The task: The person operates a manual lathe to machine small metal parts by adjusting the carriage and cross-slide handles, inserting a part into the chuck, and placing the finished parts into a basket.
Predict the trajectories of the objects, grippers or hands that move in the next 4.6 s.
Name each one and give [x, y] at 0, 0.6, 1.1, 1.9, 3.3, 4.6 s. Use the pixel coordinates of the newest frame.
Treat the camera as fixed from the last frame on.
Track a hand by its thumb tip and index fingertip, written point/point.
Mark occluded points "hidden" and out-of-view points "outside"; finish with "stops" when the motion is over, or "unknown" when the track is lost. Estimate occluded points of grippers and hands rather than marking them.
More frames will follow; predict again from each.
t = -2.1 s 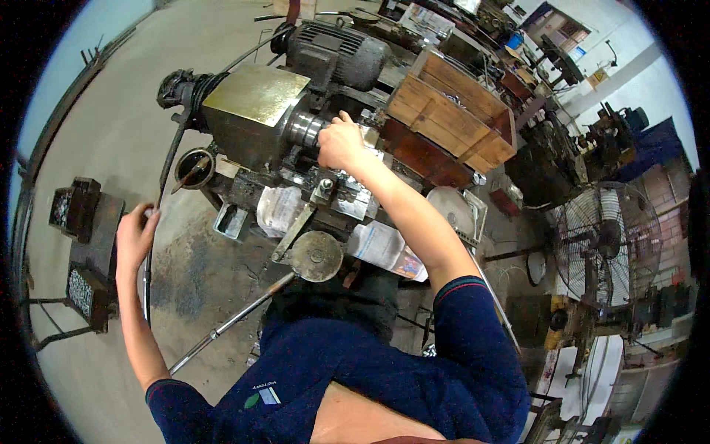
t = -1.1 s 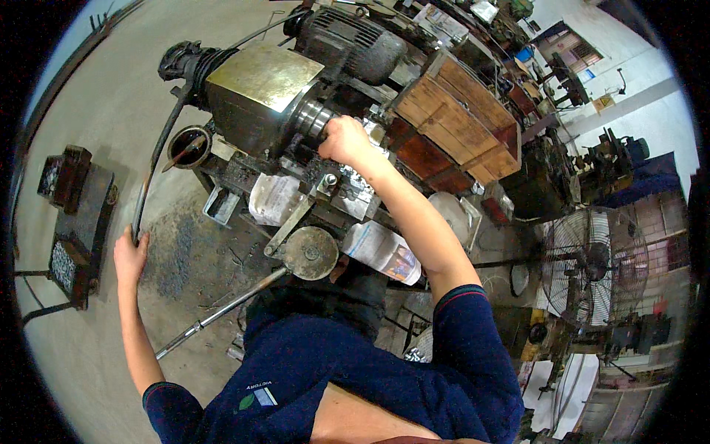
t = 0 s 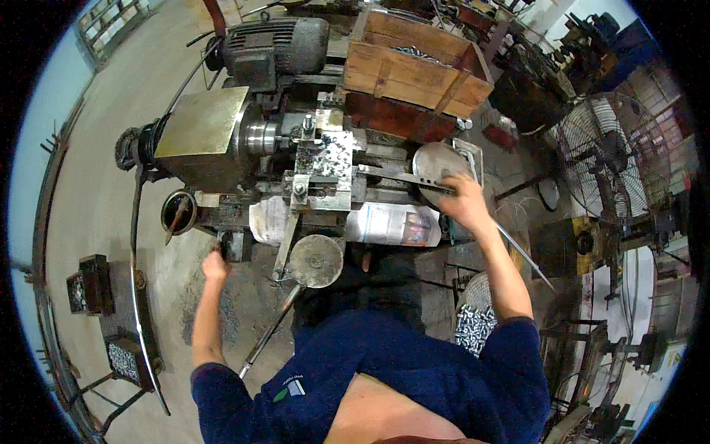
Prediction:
carriage feed lever with large steel disc: [519, 253] [491, 249] [460, 277] [514, 231] [519, 237] [519, 237]
left hand: [224, 258]/[216, 254] [246, 302]/[242, 288] [284, 318]/[283, 312] [284, 313]/[284, 309] [123, 259]/[119, 256] [155, 277]/[143, 279]
right hand: [441, 200]/[439, 181] [500, 281]/[507, 278] [455, 318]/[457, 316] [512, 240]/[523, 232] [285, 164]/[283, 153] [474, 249]/[479, 237]

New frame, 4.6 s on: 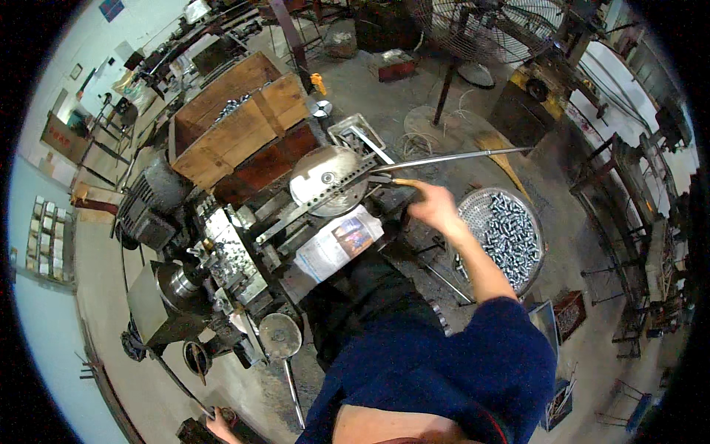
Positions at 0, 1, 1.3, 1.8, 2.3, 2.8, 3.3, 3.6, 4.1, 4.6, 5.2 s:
long curved chuck clamping lever: [186, 392] [193, 394] [192, 391] [182, 413] [182, 413] [182, 413] [182, 413] [203, 414] [187, 408] stops
lathe carriage with tool post: [231, 258] [231, 258] [231, 258] [231, 258] [231, 258] [231, 258] [231, 258] [231, 258] [231, 258] [231, 258] [252, 240]
small cylindrical metal part: hidden hidden hidden [408, 220] [260, 312] [237, 318] [199, 262] stops
left hand: [216, 404]/[211, 411] [216, 406]/[211, 412] [214, 399]/[207, 404] [201, 375]/[194, 368] [257, 310]/[269, 311] [243, 320]/[252, 326] [199, 397]/[193, 395] [236, 422]/[230, 424] [208, 436]/[203, 435] [253, 362]/[244, 362] [262, 371]/[255, 366]
right hand: [413, 211]/[411, 195] [483, 251]/[488, 246] [481, 250]/[489, 246] [417, 241]/[411, 227] [286, 332]/[275, 324] [276, 328]/[257, 321] [219, 269]/[214, 262] [220, 268]/[216, 260] [216, 269]/[213, 261] [296, 226]/[284, 217] [463, 182]/[466, 172]

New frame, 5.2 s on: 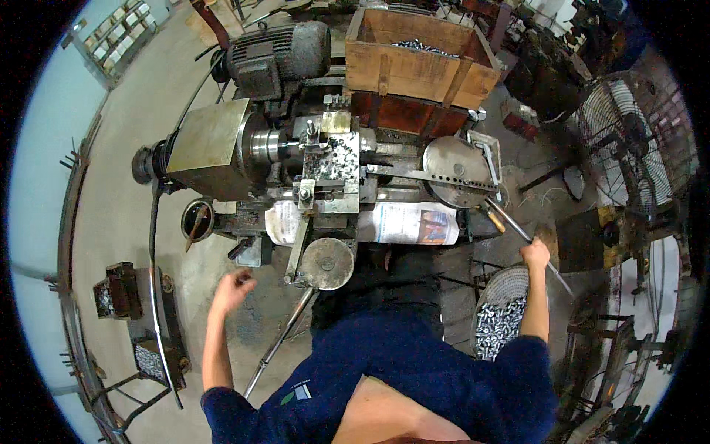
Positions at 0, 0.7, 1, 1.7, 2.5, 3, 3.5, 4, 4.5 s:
long curved chuck clamping lever: [151, 266] [151, 266] [151, 266] [151, 266] [151, 266] [174, 269] [171, 250] [163, 252] [166, 272]
cross-slide lever with round disc: [284, 331] [294, 309] [285, 327] stops
carriage feed lever with large steel disc: [528, 239] [480, 271] [517, 247] [536, 232] stops
left hand: [254, 283]/[249, 273] [300, 319]/[297, 312] [300, 324]/[299, 316] [246, 249]/[240, 259] [145, 276]/[141, 275] [189, 289]/[182, 297] [177, 272]/[175, 275] [179, 269]/[178, 275] [172, 280]/[161, 284]
right hand: [526, 252]/[533, 246] [476, 300]/[483, 295] [521, 265]/[529, 264] [459, 284]/[462, 272] [291, 170]/[289, 159] [297, 163]/[296, 154] [386, 132]/[387, 102] [504, 308]/[509, 305] [504, 293]/[510, 289]

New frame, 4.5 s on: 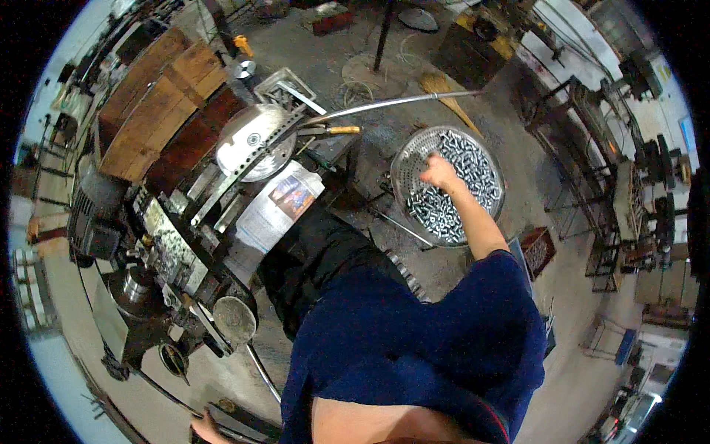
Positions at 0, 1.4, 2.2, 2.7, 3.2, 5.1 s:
cross-slide lever with round disc: [264, 374] [264, 374] [264, 374] [264, 374] [264, 374] [261, 355]
carriage feed lever with large steel disc: [388, 103] [388, 103] [388, 103] [388, 103] hidden [359, 192]
lathe carriage with tool post: [174, 244] [174, 244] [174, 244] [174, 244] [174, 244] [158, 254]
small cylindrical metal part: [425, 163] [218, 273] [170, 271] [156, 238] [159, 231] [155, 253]
left hand: [200, 407]/[199, 416] [200, 298]/[212, 297] [167, 354]/[167, 349] [228, 415]/[219, 417] [220, 432]/[217, 434] [275, 355]/[271, 350]
right hand: [425, 173]/[428, 164] [234, 312]/[212, 305] [175, 297]/[164, 298] [161, 263]/[156, 256] [156, 265]/[153, 252] [400, 223]/[407, 215]

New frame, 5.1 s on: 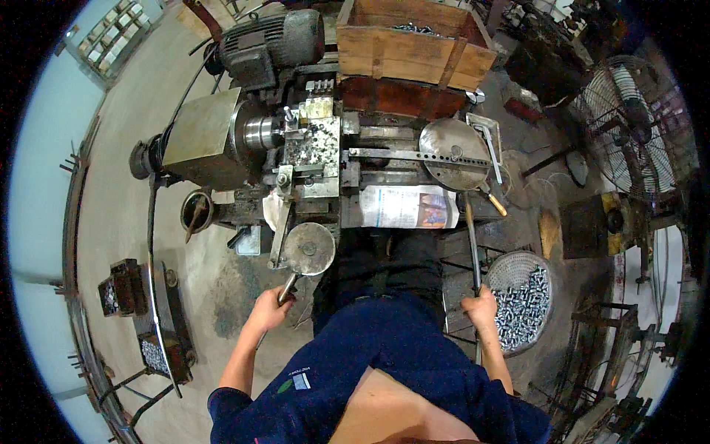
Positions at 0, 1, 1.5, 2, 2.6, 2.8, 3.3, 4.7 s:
long curved chuck clamping lever: [150, 258] [150, 258] [150, 258] [164, 265] [172, 262] [170, 251] [154, 253] [156, 281]
cross-slide lever with round disc: [284, 294] [272, 318] stops
carriage feed lever with large steel disc: [475, 258] [544, 231] stops
small cylindrical metal part: [278, 132] [278, 132] [278, 132] [272, 133] [362, 29] hidden hidden hidden
small cylindrical metal part: hidden hidden hidden hidden hidden hidden [517, 293] [310, 218]
left hand: [292, 304]/[290, 297] [244, 239]/[235, 245] [237, 248]/[230, 245] [169, 277]/[163, 288] [186, 279]/[185, 276] [184, 277]/[185, 269] [175, 272]/[175, 268] [301, 224]/[305, 229]
right hand: [468, 301]/[477, 299] [499, 241]/[514, 223] [418, 175]/[414, 150] [282, 153]/[279, 146] [358, 57]/[357, 42] [411, 66]/[405, 34] [511, 298]/[511, 298] [322, 258]/[311, 236]

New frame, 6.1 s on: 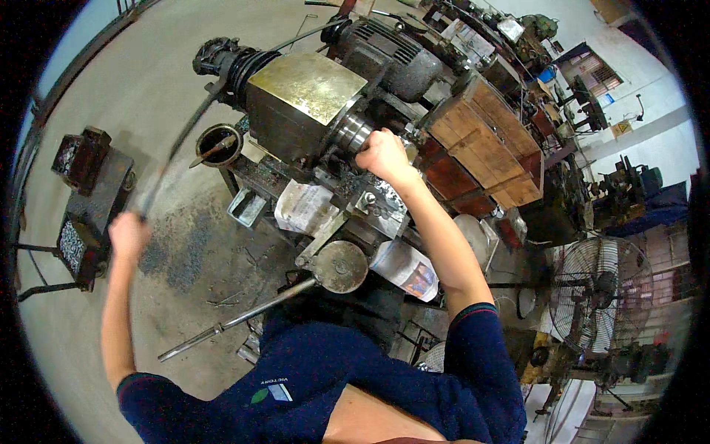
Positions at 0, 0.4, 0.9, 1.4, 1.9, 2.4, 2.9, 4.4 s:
long curved chuck clamping lever: [161, 175] [138, 158] [161, 159] [161, 159] [161, 159] [161, 159] [161, 159] [177, 184]
cross-slide lever with round disc: [244, 316] [244, 316] [244, 316] [244, 316] [262, 287] [241, 298] [232, 300] [232, 300]
carriage feed lever with large steel disc: [505, 337] [505, 337] [505, 337] [463, 327] [440, 335] [487, 326] [497, 325] [497, 325]
lathe carriage with tool post: [383, 203] [383, 203] [383, 203] [378, 178] [388, 180] [399, 185] [387, 188] [387, 188]
short black switch handle: hidden hidden [228, 185] [253, 201] [253, 201] [253, 201] [235, 199] [247, 203]
left hand: [137, 218]/[131, 215] [134, 172]/[129, 163] [223, 199]/[225, 192] [262, 292]/[262, 277] [281, 299]/[272, 294] [277, 308]/[277, 295] [233, 202]/[224, 194] [169, 217]/[157, 221]
right hand: [364, 157]/[370, 152] [375, 166]/[375, 153] [473, 294]/[481, 281] [453, 354]/[460, 354] [417, 361]/[424, 361] [480, 334]/[487, 335] [421, 335]/[433, 324] [388, 161]/[395, 153]

